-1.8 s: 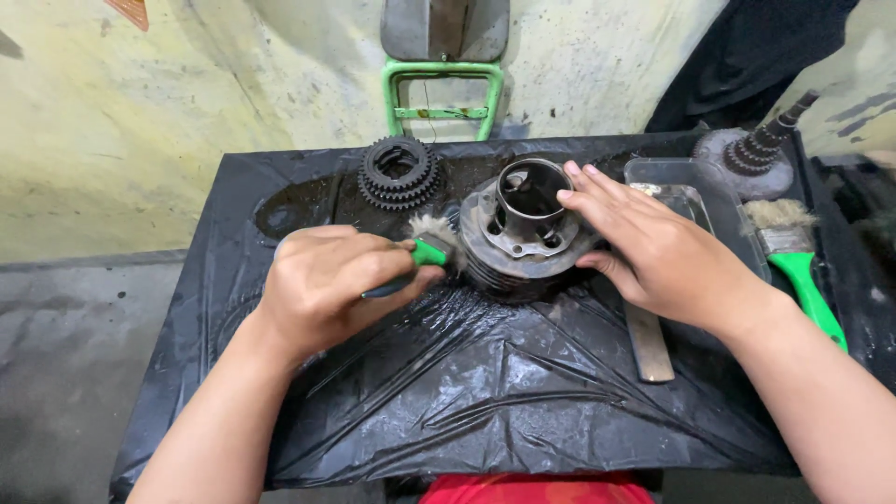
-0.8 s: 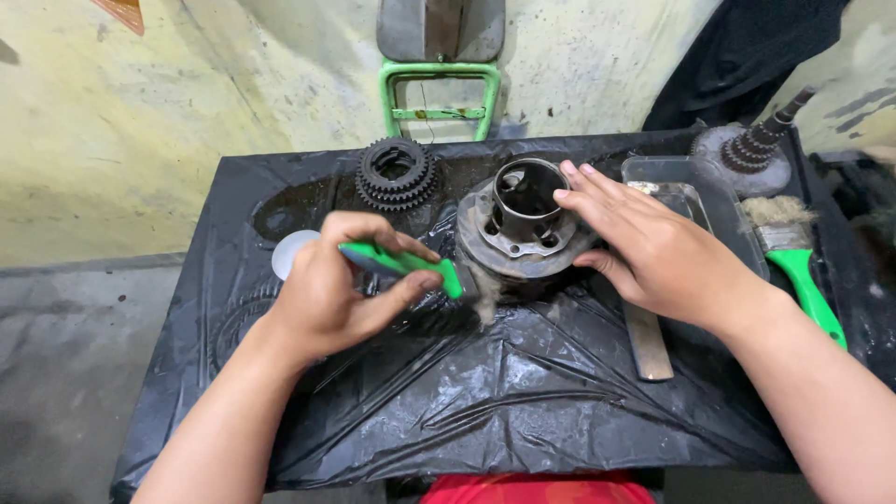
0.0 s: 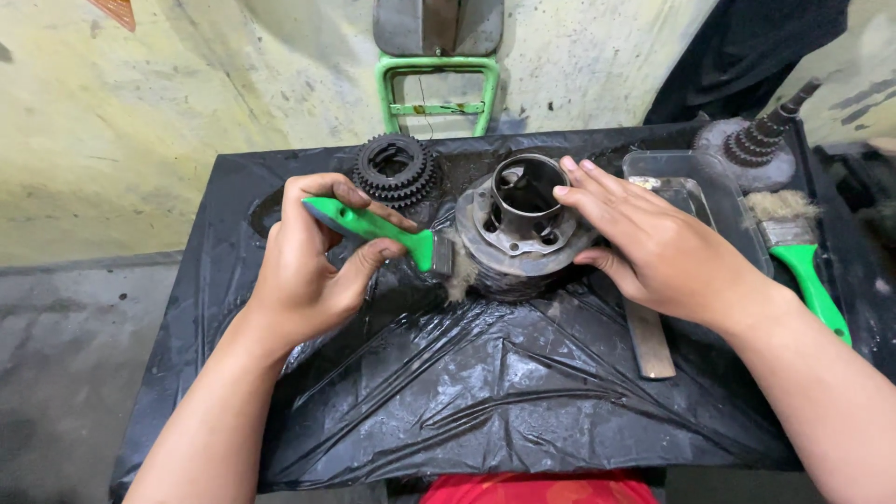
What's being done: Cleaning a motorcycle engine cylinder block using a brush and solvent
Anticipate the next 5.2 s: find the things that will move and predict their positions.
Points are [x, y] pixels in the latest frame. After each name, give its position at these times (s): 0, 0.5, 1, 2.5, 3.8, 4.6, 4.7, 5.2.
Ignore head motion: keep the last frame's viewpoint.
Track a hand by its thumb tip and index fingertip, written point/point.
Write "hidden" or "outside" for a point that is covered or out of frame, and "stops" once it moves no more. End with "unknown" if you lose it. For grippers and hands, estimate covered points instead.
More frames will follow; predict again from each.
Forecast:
left hand: [396, 243]/[355, 203] [385, 231]/[353, 192] [385, 257]/[384, 218] [419, 271]/[377, 227] [434, 293]/[389, 242] [420, 279]/[400, 267] [442, 305]/[428, 291] [428, 276]/[395, 215]

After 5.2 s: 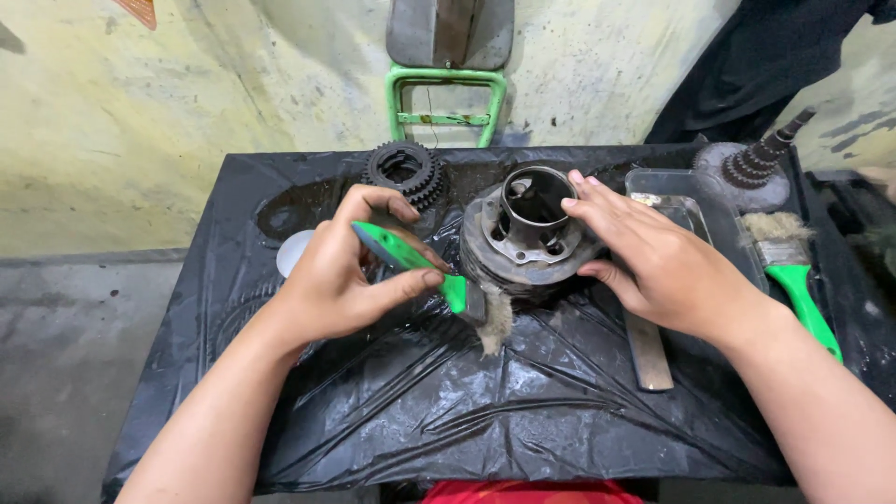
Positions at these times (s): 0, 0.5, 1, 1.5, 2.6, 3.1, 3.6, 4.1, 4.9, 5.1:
left hand: [437, 281]/[407, 220] [423, 264]/[395, 221] [409, 251]/[370, 211] [416, 251]/[378, 211] [433, 264]/[401, 223] [417, 248]/[377, 209] [447, 269]/[419, 229] [423, 254]/[395, 211] [396, 237]/[364, 199] [438, 290]/[395, 239]

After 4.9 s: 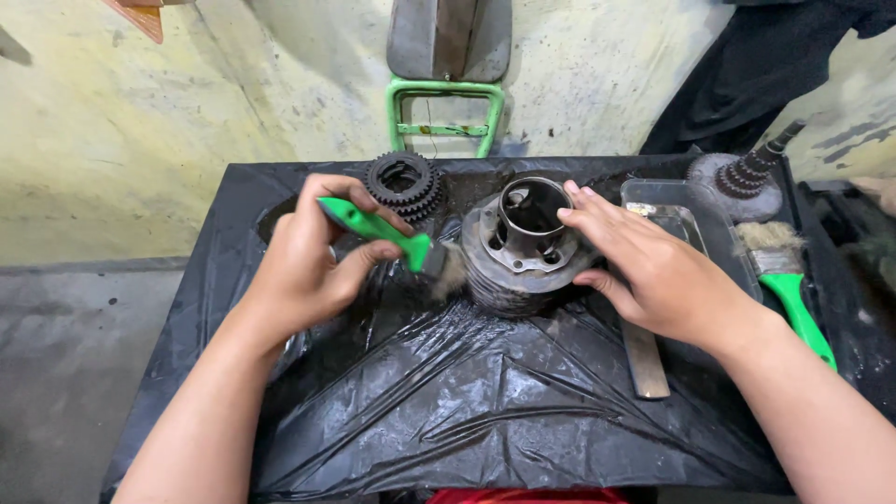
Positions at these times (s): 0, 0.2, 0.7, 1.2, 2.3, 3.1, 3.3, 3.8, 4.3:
left hand: [396, 246]/[364, 208] [436, 298]/[395, 247] [434, 267]/[393, 232] [425, 273]/[385, 237] [442, 300]/[402, 304] [419, 275]/[363, 254] [423, 272]/[372, 267] [499, 390]/[442, 373] [509, 400]/[481, 381]

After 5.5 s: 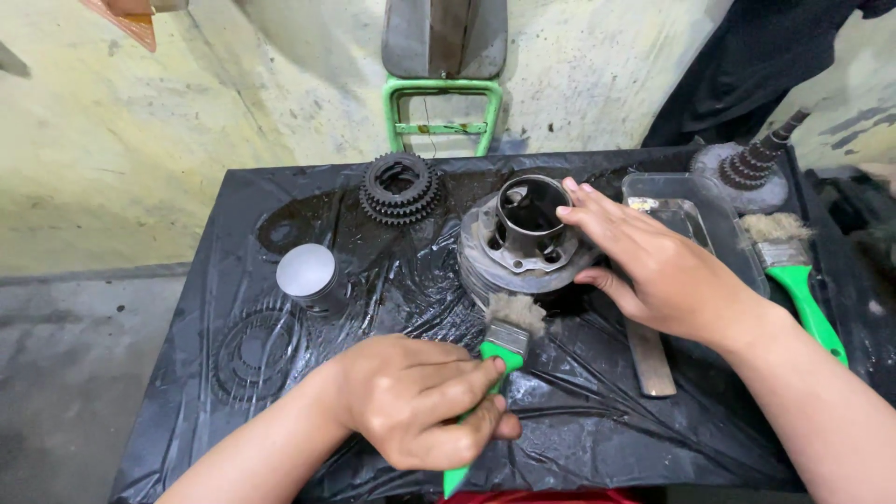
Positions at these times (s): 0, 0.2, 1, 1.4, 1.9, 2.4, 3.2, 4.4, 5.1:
left hand: [518, 428]/[486, 409] [468, 355]/[437, 350] [464, 343]/[434, 337] [407, 279]/[383, 246] [405, 278]/[375, 254] [381, 238]/[349, 216] [385, 236]/[353, 210] [398, 223]/[358, 208] [456, 290]/[424, 293]

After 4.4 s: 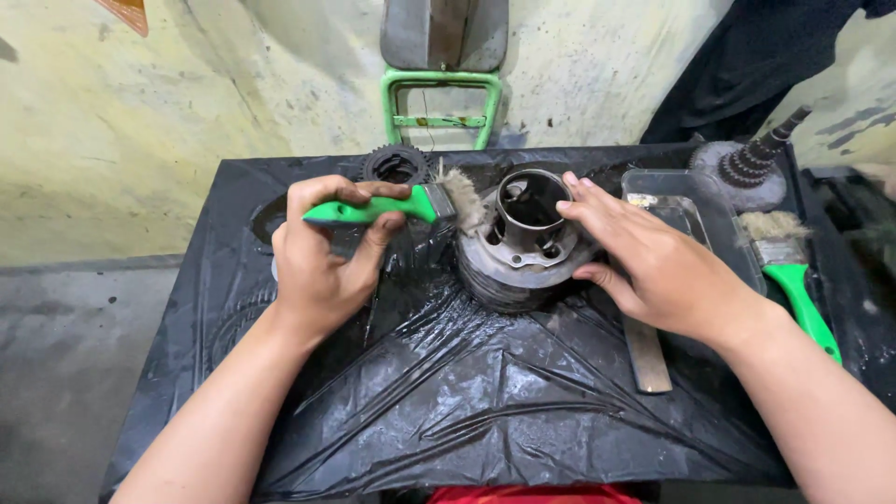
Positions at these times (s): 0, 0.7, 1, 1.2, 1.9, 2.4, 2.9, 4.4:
left hand: [397, 216]/[356, 201] [455, 286]/[423, 288] [464, 297]/[423, 281] [430, 254]/[387, 235] [405, 224]/[364, 206] [403, 234]/[361, 211] [423, 267]/[382, 245] [418, 262]/[385, 263]

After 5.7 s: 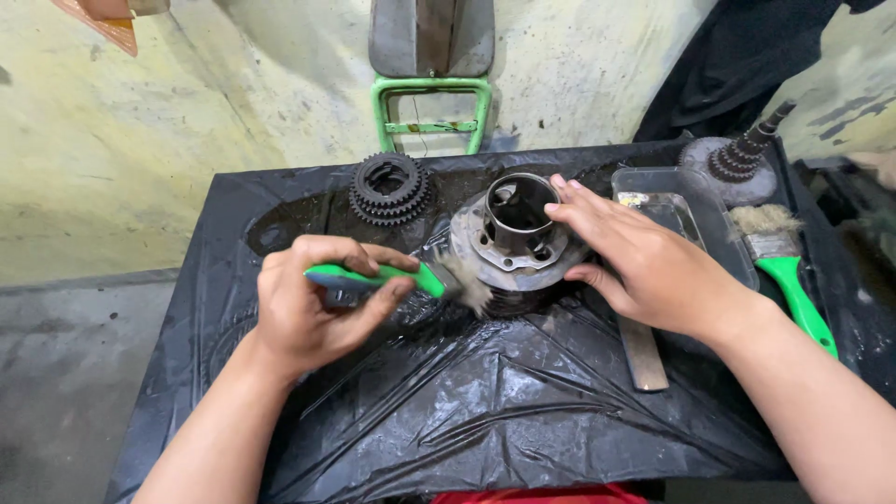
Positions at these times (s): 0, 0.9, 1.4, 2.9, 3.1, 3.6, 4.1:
left hand: [407, 286]/[365, 265] [415, 288]/[376, 254] [396, 262]/[357, 235] [399, 255]/[359, 229] [411, 276]/[372, 251] [405, 268]/[364, 239] [419, 276]/[384, 256]
right hand: [570, 275]/[552, 209] [569, 242]/[539, 208] [517, 247]/[533, 171] [562, 267]/[488, 200] [569, 260]/[487, 194] [525, 279]/[545, 150] [519, 264]/[540, 167]

